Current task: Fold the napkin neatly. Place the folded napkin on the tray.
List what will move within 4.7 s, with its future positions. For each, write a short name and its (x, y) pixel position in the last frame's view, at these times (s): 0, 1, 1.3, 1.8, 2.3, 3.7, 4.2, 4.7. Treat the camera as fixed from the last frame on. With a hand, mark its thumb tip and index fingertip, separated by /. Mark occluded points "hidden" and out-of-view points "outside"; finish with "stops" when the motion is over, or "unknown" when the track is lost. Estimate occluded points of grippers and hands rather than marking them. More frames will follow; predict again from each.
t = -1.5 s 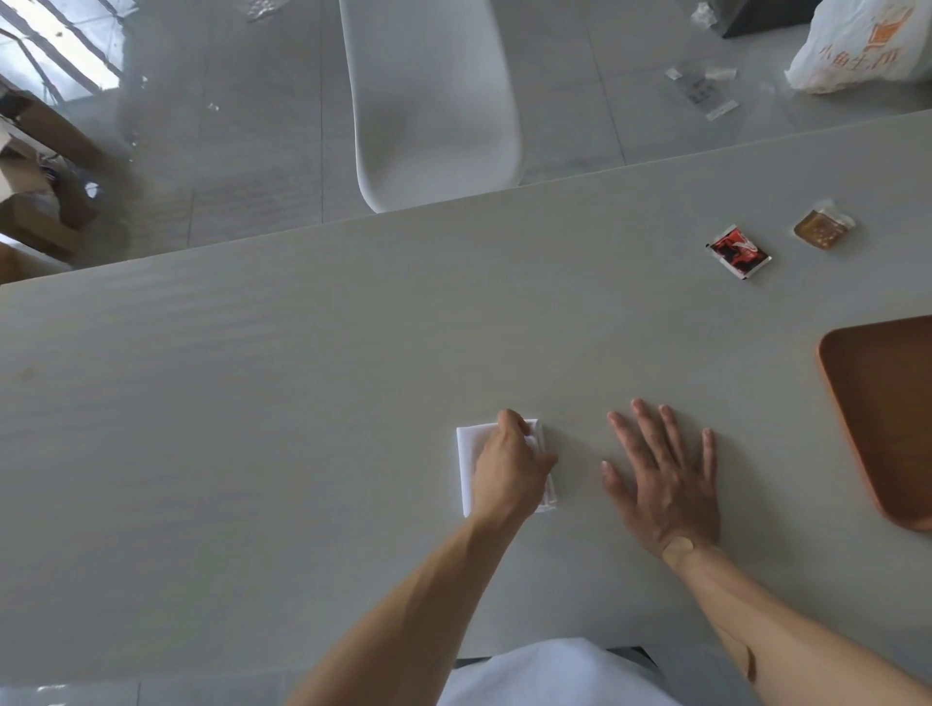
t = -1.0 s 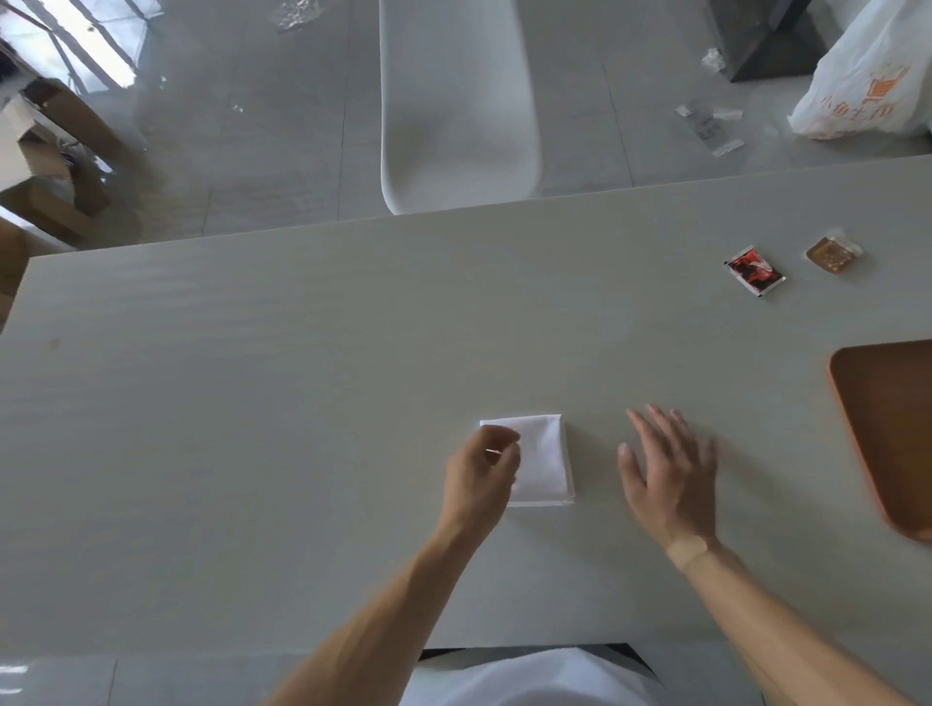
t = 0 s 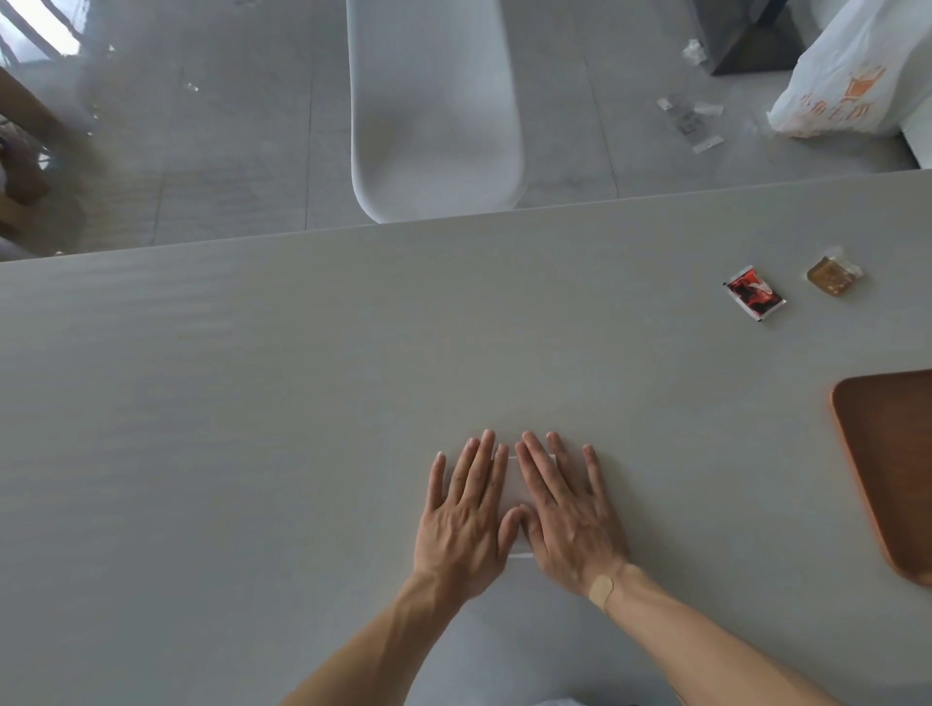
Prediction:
white cloth napkin: (514, 507) (514, 507) (514, 507) (522, 512) (522, 511) (511, 508) (515, 527) outside
left hand: (514, 503)/(493, 448) (514, 512)/(499, 462) (486, 518)/(482, 464) (507, 558)/(510, 529) (502, 517)/(501, 469) (481, 491)/(478, 439) (479, 502)/(475, 473) outside/(615, 689)
right hand: (522, 503)/(528, 447) (524, 516)/(526, 461) (541, 515)/(544, 457) (567, 519)/(564, 492) (542, 509)/(544, 464) (537, 506)/(536, 445) (554, 526)/(552, 500) outside

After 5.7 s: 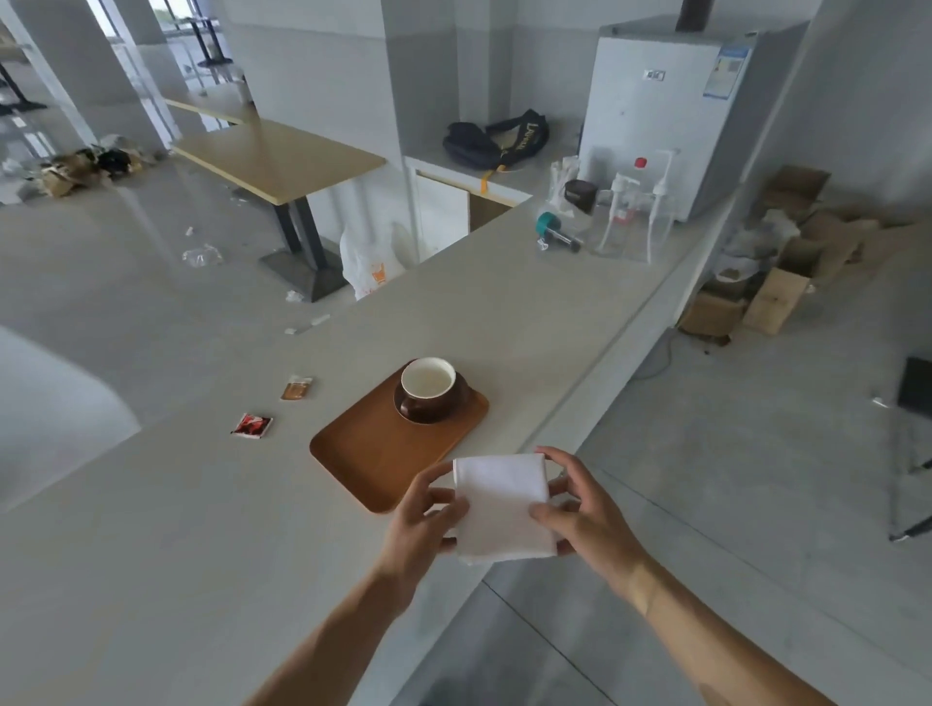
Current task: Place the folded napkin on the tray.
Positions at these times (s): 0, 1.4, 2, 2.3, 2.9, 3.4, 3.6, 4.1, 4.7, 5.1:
white cloth napkin: (504, 508) (387, 469) stops
left hand: (464, 503)/(462, 474) (376, 486)/(354, 470) (387, 467)/(365, 447) (386, 477)/(361, 462) (390, 494)/(366, 477) (399, 504)/(384, 480) (397, 528)/(385, 492) (391, 477)/(373, 457) (387, 480)/(363, 459) (389, 476)/(365, 453)
right hand: (531, 509)/(534, 452) (411, 462)/(389, 436) (396, 461)/(375, 444) (397, 475)/(379, 449) (409, 475)/(392, 452) (422, 472)/(402, 458) (442, 483)/(413, 464) (404, 469)/(385, 448) (398, 471)/(383, 446) (396, 471)/(377, 442)

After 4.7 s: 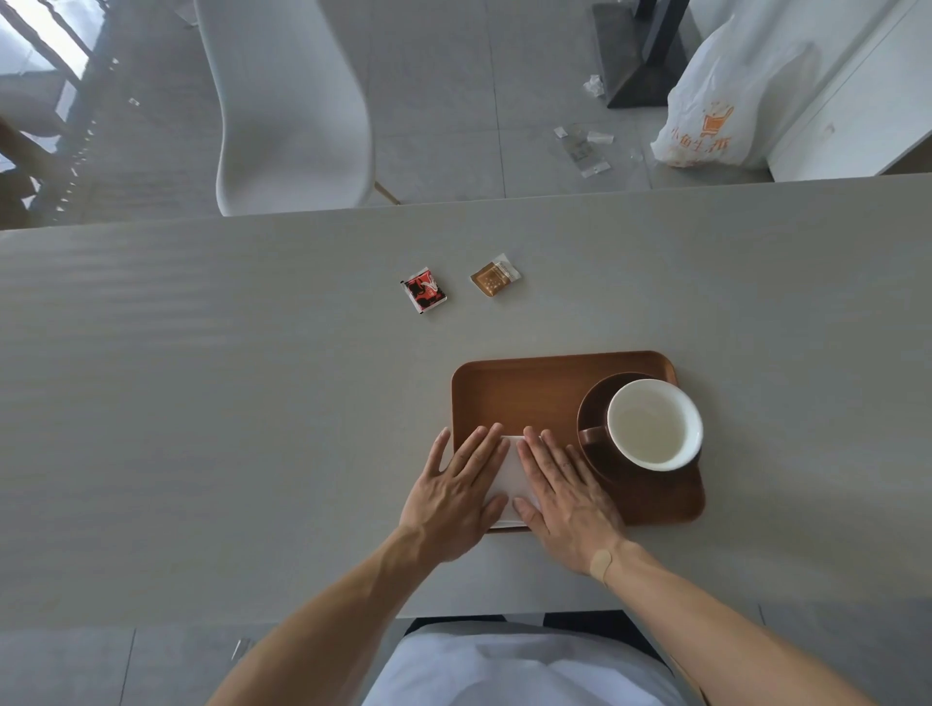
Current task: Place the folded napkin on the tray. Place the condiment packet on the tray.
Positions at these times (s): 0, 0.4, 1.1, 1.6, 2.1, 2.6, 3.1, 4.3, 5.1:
red and black condiment packet: (424, 290) (424, 290) (424, 290) (425, 290) (426, 293) (426, 291) (449, 317) (483, 399) (483, 398)
clear packet of brown condiment: (494, 275) (494, 275) (494, 275) (491, 276) (489, 283) (513, 295) (538, 328) (526, 398) (524, 397)
left hand: (500, 493)/(495, 440) (504, 495)/(501, 437) (428, 378)/(423, 368) (422, 287)/(409, 270) (426, 288)/(409, 271) (408, 285)/(411, 276) (439, 304)/(441, 303) (477, 370)/(473, 370) (484, 417)/(475, 378)
right hand: (518, 495)/(528, 442) (516, 495)/(524, 437) (517, 385)/(518, 382) (496, 265)/(517, 261) (483, 280)/(508, 257) (525, 295)/(513, 283) (536, 318)/(536, 321) (521, 372)/(522, 371) (524, 417)/(525, 369)

